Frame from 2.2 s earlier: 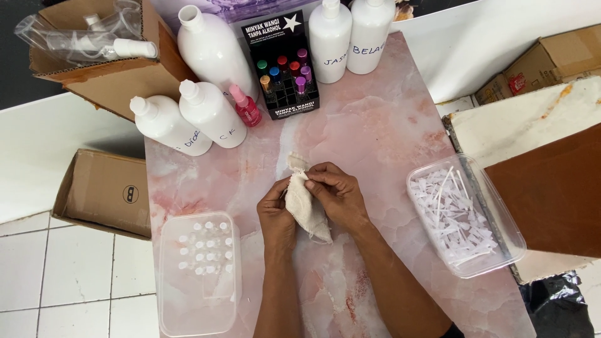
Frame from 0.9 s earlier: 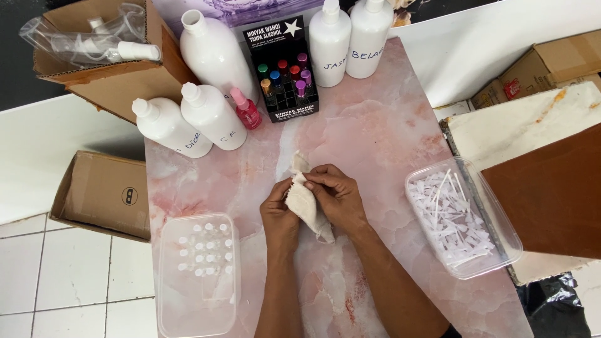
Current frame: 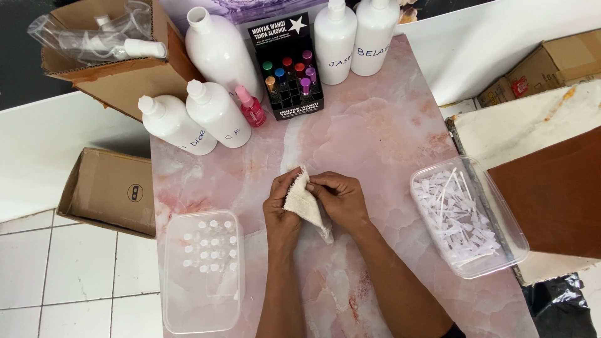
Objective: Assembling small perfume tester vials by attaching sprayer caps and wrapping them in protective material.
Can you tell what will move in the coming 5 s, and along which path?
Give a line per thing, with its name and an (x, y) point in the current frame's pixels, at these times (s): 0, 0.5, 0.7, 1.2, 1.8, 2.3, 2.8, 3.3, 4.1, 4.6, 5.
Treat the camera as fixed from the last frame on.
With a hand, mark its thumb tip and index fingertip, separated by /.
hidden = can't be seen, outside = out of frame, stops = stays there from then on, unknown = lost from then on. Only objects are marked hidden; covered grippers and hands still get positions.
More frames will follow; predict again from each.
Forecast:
off-white cloth: (304, 201) (309, 199) (311, 199) (313, 195) (318, 194) (325, 190) (320, 197) (308, 195) (328, 180) stops
small clear glass vial: hidden hidden hidden hidden hidden (304, 181) (302, 190) (290, 180) (283, 185) (291, 192) (276, 188)
left hand: (307, 189)/(300, 169) (316, 191)/(311, 179) (313, 193)/(307, 182) (315, 190)/(309, 179) (310, 190)/(307, 176) (302, 187)/(301, 173) (312, 189)/(303, 172) (300, 188)/(289, 176) (277, 185)/(291, 184) (265, 189)/(304, 186) (270, 192)/(277, 168)
right hand: (306, 184)/(304, 181) (311, 180)/(313, 173) (312, 178)/(311, 177) (312, 178)/(310, 177) (306, 184)/(308, 173) (325, 168)/(320, 169) (310, 179)/(309, 174) (295, 210)/(297, 178) (337, 159)/(338, 158) (346, 168)/(337, 169) (362, 146)/(346, 151)

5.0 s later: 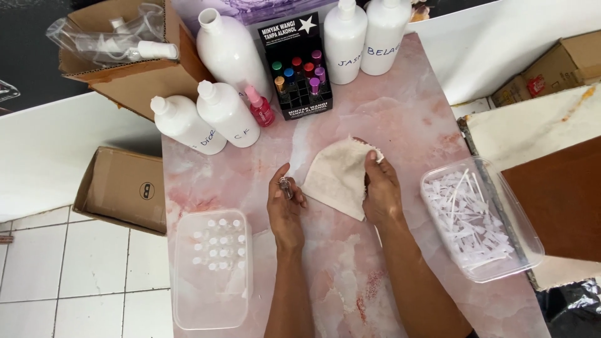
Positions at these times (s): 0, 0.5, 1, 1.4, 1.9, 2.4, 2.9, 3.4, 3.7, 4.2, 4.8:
off-white cloth: (337, 177) (328, 209) stops
small clear glass vial: (285, 187) (294, 184) (312, 181) (320, 181) (325, 178) (318, 189) (318, 190) (319, 183) (322, 177) (315, 188) (309, 184)
left hand: (280, 191)/(287, 167) (291, 192)/(292, 168) (322, 187)/(303, 166) (326, 190)/(304, 164) (300, 193)/(303, 174) (284, 183)/(305, 177) (291, 186)/(295, 169) (304, 200)/(311, 181) (307, 195)/(312, 177) (320, 196)/(314, 175) (313, 190)/(310, 177)
right hand: (373, 147)/(356, 151) (335, 177)/(335, 160) (321, 180)/(319, 173) (319, 182)/(318, 175) (325, 179)/(322, 173) (318, 191)/(313, 186) (316, 196)/(311, 187) (321, 189)/(315, 181) (324, 184)/(317, 173) (318, 192)/(311, 184) (330, 185)/(319, 177)

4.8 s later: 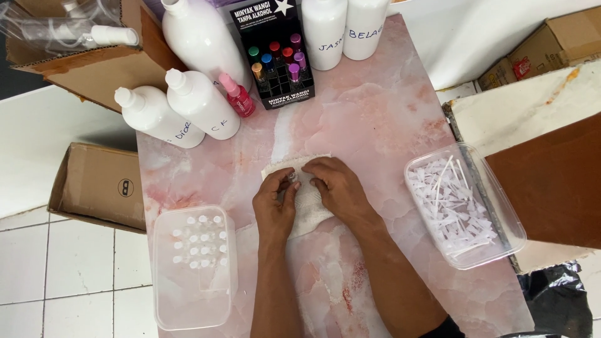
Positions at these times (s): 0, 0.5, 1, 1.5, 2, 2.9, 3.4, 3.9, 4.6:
off-white cloth: (305, 197) (297, 190) (291, 197) stops
white cotton swab: hidden hidden hidden hidden hidden (365, 227) (356, 207) (331, 202) (300, 167)
left hand: (296, 183)/(292, 170) (283, 180)/(281, 167) (291, 182)/(287, 170) (296, 185)/(287, 168) (296, 184)/(282, 165) (297, 179)/(279, 165) (346, 204)/(347, 200) (324, 193)/(329, 188) (262, 179)/(265, 170)
right hand: (313, 177)/(302, 169) (324, 173)/(326, 163) (310, 181)/(304, 174) (312, 178)/(305, 173) (311, 181)/(305, 172) (325, 175)/(320, 168) (359, 219)/(361, 213) (336, 202)/(334, 204) (315, 160)/(310, 155)

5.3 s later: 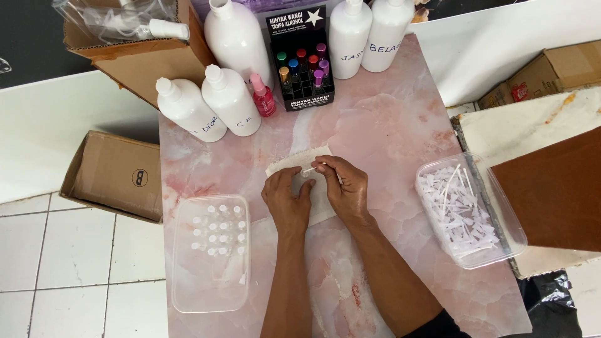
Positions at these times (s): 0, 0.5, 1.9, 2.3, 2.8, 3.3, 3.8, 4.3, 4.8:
white cotton swab: (316, 167) (318, 169) (307, 173) (306, 177) (309, 175) (308, 173) (303, 173) (303, 175) (308, 173)
left hand: (310, 180)/(299, 169) (309, 179)/(310, 166) (300, 176)/(294, 161) (305, 176)/(291, 169) (309, 177)/(291, 163) (311, 178)/(295, 164) (301, 176)/(288, 160) (306, 176)/(295, 166) (301, 176)/(296, 160)
right hand: (321, 163)/(315, 158) (328, 163)/(325, 159) (316, 173)/(306, 175) (309, 180)/(305, 178) (311, 177)/(304, 180) (313, 172)/(307, 176) (313, 174)/(308, 176) (314, 174)/(307, 176) (315, 174)/(312, 176)

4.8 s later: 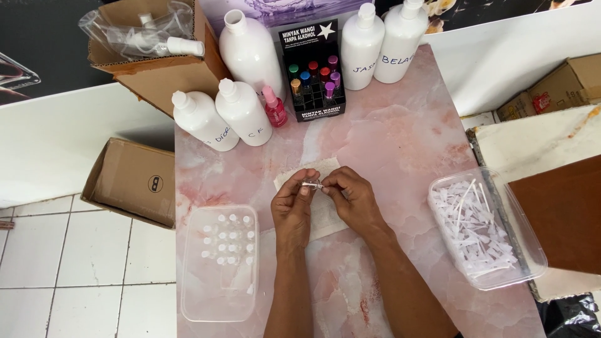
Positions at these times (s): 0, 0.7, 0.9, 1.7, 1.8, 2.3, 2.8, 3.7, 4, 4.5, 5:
small clear glass vial: (311, 182) (307, 185) (305, 184) (301, 182) (305, 181) (305, 181) (302, 183) (294, 181) (300, 185) (298, 182) (295, 179)
left hand: (310, 187)/(305, 170) (316, 188)/(305, 174) (313, 187)/(302, 173) (304, 185)/(290, 171) (308, 185)/(292, 170) (307, 187)/(297, 171) (301, 185)/(295, 175) (293, 185)/(290, 172) (298, 187)/(293, 176) (299, 186)/(292, 176) (294, 183)/(289, 168)

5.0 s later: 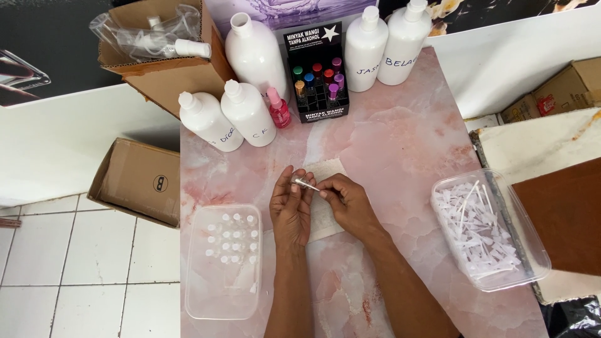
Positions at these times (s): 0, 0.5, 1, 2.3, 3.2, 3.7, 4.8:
small clear glass vial: (299, 179) (307, 184) (320, 190) (313, 191) (315, 189) (313, 181) (311, 185)
white cotton swab: (311, 186) (320, 180) (335, 181) (327, 183) (331, 181) (332, 181) (327, 181)
left hand: (297, 184)/(292, 169) (303, 183)/(300, 175) (318, 180)/(326, 189) (328, 191)/(315, 186) (310, 179)/(323, 184) (313, 185)/(310, 167) (300, 178)/(318, 181)
right hand: (322, 191)/(314, 189) (335, 180)/(329, 178) (341, 171)/(341, 168) (338, 173)/(342, 172) stops

